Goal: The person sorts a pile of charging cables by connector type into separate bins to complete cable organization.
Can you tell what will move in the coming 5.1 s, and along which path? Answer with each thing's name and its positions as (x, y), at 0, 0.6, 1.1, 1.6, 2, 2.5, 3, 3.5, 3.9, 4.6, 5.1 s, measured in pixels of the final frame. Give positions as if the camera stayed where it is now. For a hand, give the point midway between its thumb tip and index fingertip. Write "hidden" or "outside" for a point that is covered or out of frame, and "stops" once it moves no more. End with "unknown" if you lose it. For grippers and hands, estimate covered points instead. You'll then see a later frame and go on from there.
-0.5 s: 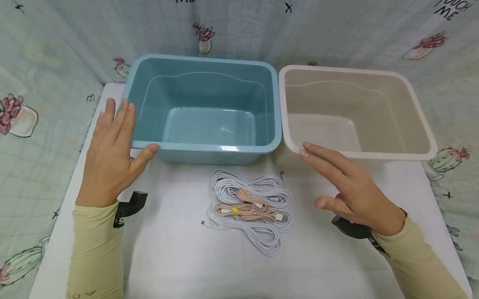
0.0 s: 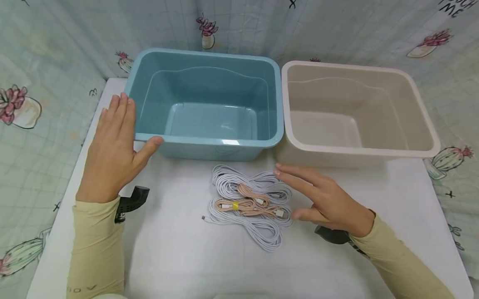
small coiled pink cable: (254, 196) (254, 196) (254, 196) (252, 196) (253, 196) (253, 196) (252, 196) (251, 194) (252, 195) (260, 189) (258, 183)
right hand: (282, 196) (263, 195) (254, 202) (251, 201) (251, 200) (252, 200) (251, 200) (251, 198) (253, 198) (263, 193) (264, 185)

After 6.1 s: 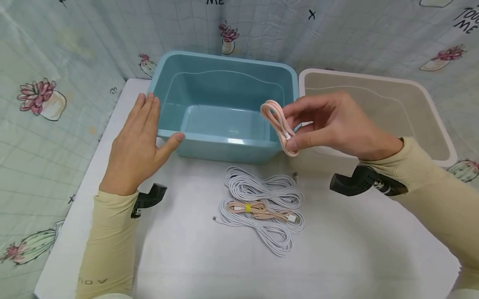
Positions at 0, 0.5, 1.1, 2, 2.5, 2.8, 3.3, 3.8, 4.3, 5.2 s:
small coiled pink cable: (280, 128) (270, 108) (260, 87) (245, 80) (245, 87) (244, 90) (244, 89) (224, 127) stops
right hand: (282, 133) (271, 111) (261, 92) (244, 82) (242, 87) (241, 90) (242, 89) (243, 81) (242, 83) (239, 83)

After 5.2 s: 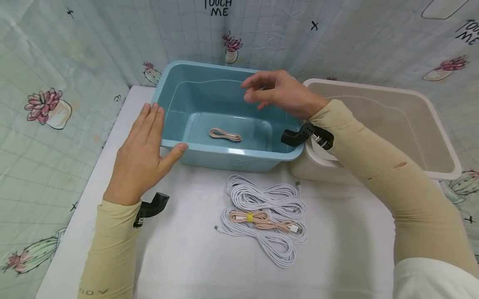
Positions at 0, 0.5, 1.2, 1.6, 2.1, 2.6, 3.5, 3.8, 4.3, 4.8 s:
right hand: (242, 93) (245, 105) (244, 154) (248, 191) (251, 218) stops

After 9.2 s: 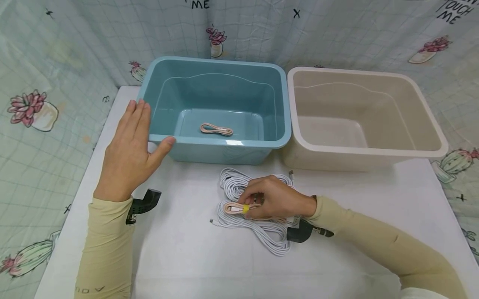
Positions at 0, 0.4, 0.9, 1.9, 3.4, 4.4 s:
pink cable with yellow tie: (245, 208) (246, 209) (247, 211) (248, 211) (246, 204) (246, 187)
right hand: (242, 213) (242, 214) (245, 214) (258, 211) (259, 202) (264, 186)

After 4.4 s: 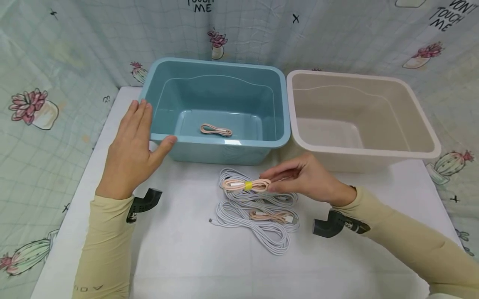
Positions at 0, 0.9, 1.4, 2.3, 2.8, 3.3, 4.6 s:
pink cable with yellow tie: (246, 186) (254, 150) (252, 131) (239, 95) (227, 79) (216, 74) (224, 117)
right hand: (264, 185) (274, 150) (271, 129) (257, 94) (243, 79) (232, 73) (232, 77)

